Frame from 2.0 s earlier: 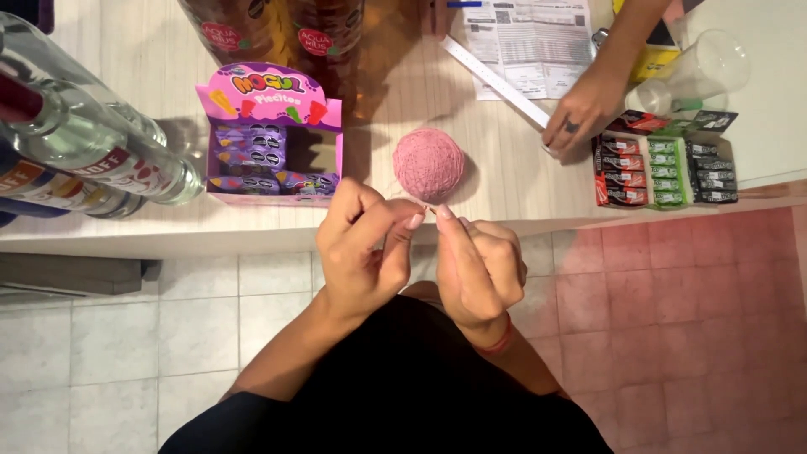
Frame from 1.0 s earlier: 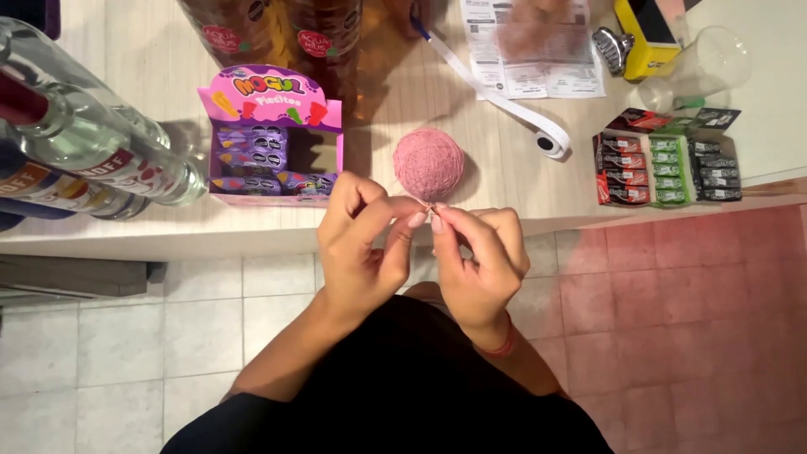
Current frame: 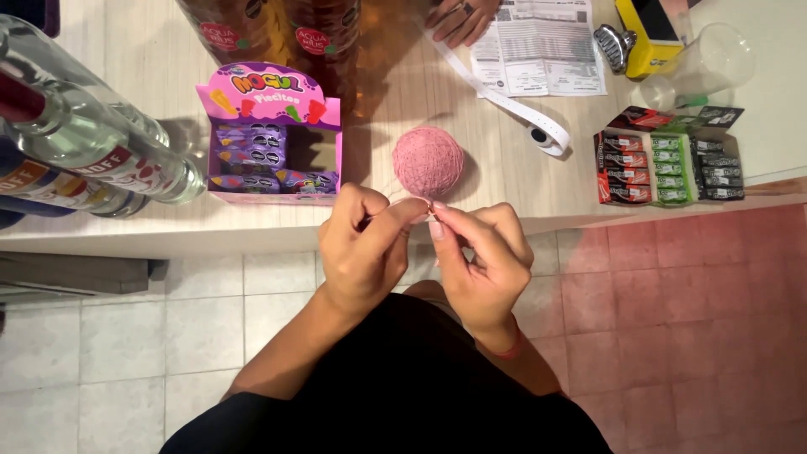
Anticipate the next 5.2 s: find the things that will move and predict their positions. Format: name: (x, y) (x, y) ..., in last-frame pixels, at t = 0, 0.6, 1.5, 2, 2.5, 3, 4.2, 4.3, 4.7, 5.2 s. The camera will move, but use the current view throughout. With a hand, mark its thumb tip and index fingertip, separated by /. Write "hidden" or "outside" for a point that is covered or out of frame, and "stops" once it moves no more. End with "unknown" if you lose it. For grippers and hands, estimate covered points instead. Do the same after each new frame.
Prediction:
thin copper crochet hook: (431, 211) (442, 215) (442, 222) (443, 224) (441, 223) (433, 221) (436, 226) (437, 227) (440, 229) (441, 222)
left hand: (405, 203)/(422, 208) (419, 199)/(426, 210) (439, 218)/(434, 213) (433, 223)/(432, 221) (424, 224)/(428, 224) (417, 214)/(420, 219) (430, 223)/(434, 219) (426, 222)/(433, 219) (420, 220)/(431, 225) (428, 218)/(432, 212)
right hand: (437, 216)/(438, 205) (450, 214)/(449, 204) (449, 224)/(452, 215) (456, 219)/(453, 218) (458, 217)/(448, 219) (457, 217)/(440, 220) (440, 231)/(440, 223) (441, 231)/(441, 222) (438, 235)/(434, 220) (447, 226)/(447, 217)

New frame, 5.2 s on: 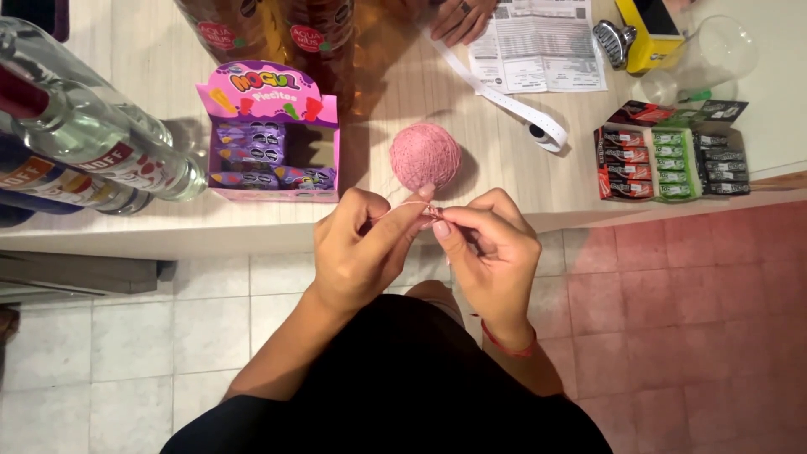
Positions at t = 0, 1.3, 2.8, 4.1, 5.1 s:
thin copper crochet hook: (434, 214) (433, 213) (425, 213) (427, 206) (461, 220)
small pink crochet piece with yarn strand: (430, 214) (430, 213) (421, 212) (414, 204) (413, 241)
left hand: (420, 210)/(424, 204) (416, 206)/(421, 205) (416, 205)/(417, 206) (416, 205)/(415, 214) (423, 234)/(416, 246)
right hand: (440, 218)/(440, 210) (441, 215)/(439, 207) (433, 207)/(433, 205) (453, 197)/(438, 205) (452, 209)/(432, 224)

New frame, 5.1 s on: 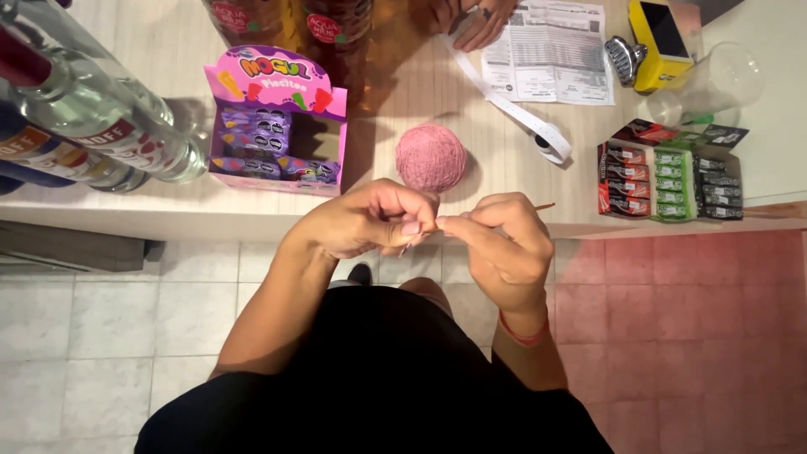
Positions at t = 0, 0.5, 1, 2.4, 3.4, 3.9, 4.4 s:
thin copper crochet hook: (469, 221) (441, 220) (441, 218) (437, 211) (430, 204) stops
small pink crochet piece with yarn strand: (417, 238) (431, 226) (436, 215) (432, 210) (425, 206) stops
left hand: (428, 232)/(420, 243) (435, 229)/(433, 231) (435, 210)/(441, 211) (426, 203)/(429, 211) (423, 203)/(429, 183) (419, 203)/(423, 178) (420, 202)/(425, 174)
right hand: (461, 209)/(439, 223) (453, 212)/(447, 217) (438, 225)/(432, 212) (429, 216)/(427, 224) (430, 215)/(424, 223) (429, 212)/(424, 218) (427, 211)/(423, 217)

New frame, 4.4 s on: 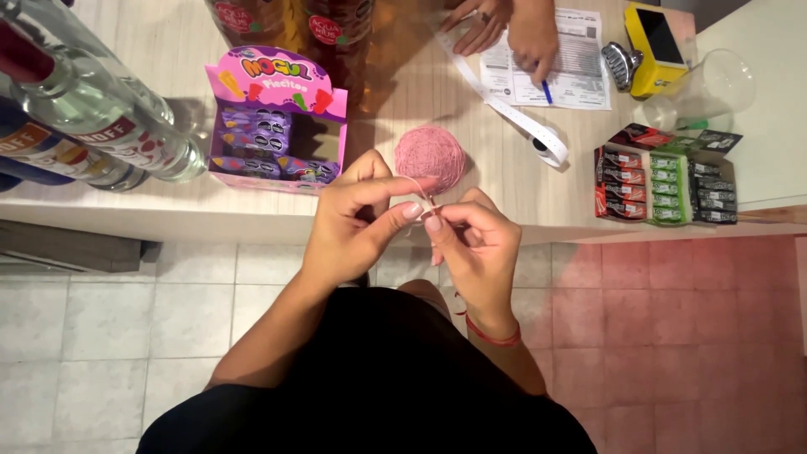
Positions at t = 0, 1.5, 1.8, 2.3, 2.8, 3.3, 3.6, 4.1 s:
thin copper crochet hook: (432, 207) (431, 213) (431, 211) (433, 210) (430, 216) (454, 222) (437, 221) (439, 218)
left hand: (423, 206)/(428, 179) (429, 213)/(422, 204) (426, 210)/(420, 203) (422, 212)/(418, 210) (418, 203)/(418, 226) (416, 202)/(413, 232) (426, 209)/(427, 228) (432, 208)/(437, 212)
right hand: (430, 215)/(426, 221) (429, 214)/(435, 210) (435, 205)/(440, 204) (443, 202)/(444, 204) (443, 207)/(441, 208) (448, 212)/(436, 212) (449, 208)/(438, 216) (435, 224)/(430, 211)

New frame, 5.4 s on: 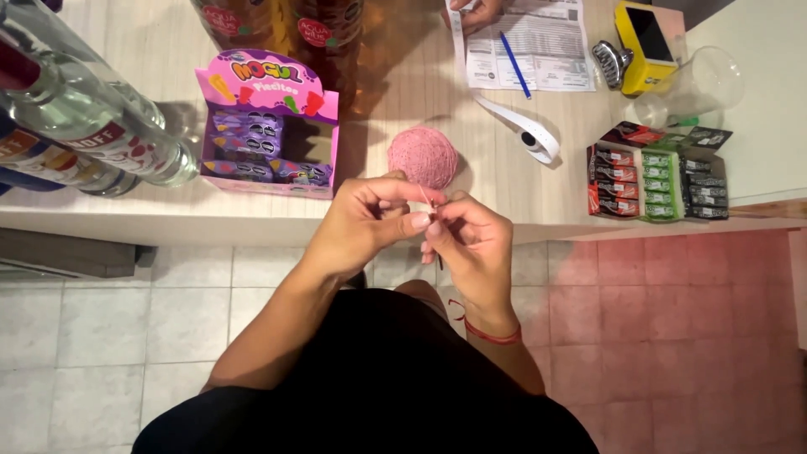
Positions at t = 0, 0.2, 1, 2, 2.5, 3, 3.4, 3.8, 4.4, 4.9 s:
left hand: (436, 225)/(442, 199) (440, 232)/(442, 211) (423, 213)/(419, 204) (418, 203)/(414, 217) (415, 201)/(413, 220) (415, 205)/(411, 226) (421, 208)/(419, 219) (422, 206)/(430, 212) (423, 211)/(432, 205) (419, 204)/(424, 194)
right hand: (429, 219)/(430, 225) (424, 222)/(426, 228) (438, 207)/(440, 208) (462, 209)/(425, 206) (465, 210)/(422, 204) (467, 213)/(424, 209) (448, 215)/(428, 211) (426, 225)/(417, 214) (434, 217)/(420, 230) (434, 216)/(423, 232)

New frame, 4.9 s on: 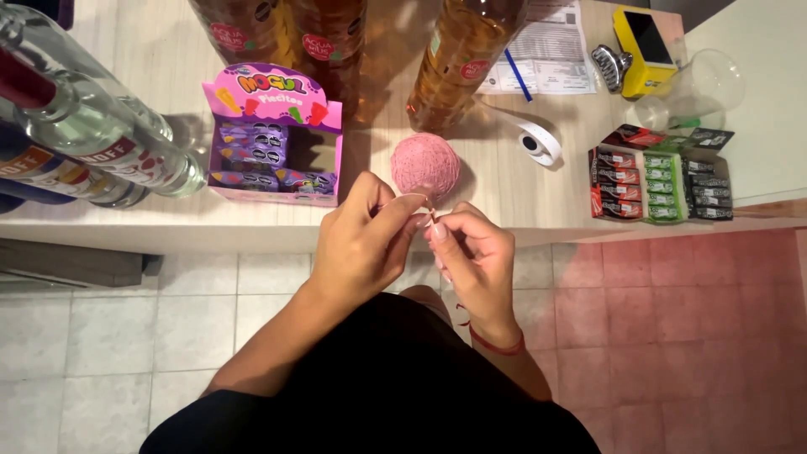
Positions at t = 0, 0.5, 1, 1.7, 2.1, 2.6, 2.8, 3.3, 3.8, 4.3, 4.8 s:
thin copper crochet hook: (432, 214) (437, 217) (428, 220) (437, 223) (435, 222) (430, 230) (424, 232) (425, 236) (425, 239) (425, 242) (432, 233)
small pink crochet piece with yarn strand: (429, 217) (433, 218) (424, 218) (428, 220) (426, 222) (420, 231) (417, 234) (416, 235) (416, 239) (416, 244) (424, 236)
left hand: (421, 212)/(425, 202) (429, 221)/(434, 210) (425, 216)/(423, 214) (426, 218)/(426, 219) (424, 218)/(425, 220) (419, 220)/(421, 231) (419, 227)/(417, 237) (418, 231)/(414, 244) (419, 235)/(416, 248) (422, 238)/(419, 253) (424, 228)/(430, 232)
right hand: (436, 223)/(425, 239) (438, 225)/(426, 240) (431, 223)/(427, 223) (451, 224)/(446, 217) (454, 224)/(444, 217) (475, 232)/(438, 227) (475, 234)/(430, 229) (476, 236)/(428, 231) (455, 234)/(424, 229) (444, 243)/(428, 241) (440, 236)/(430, 248)

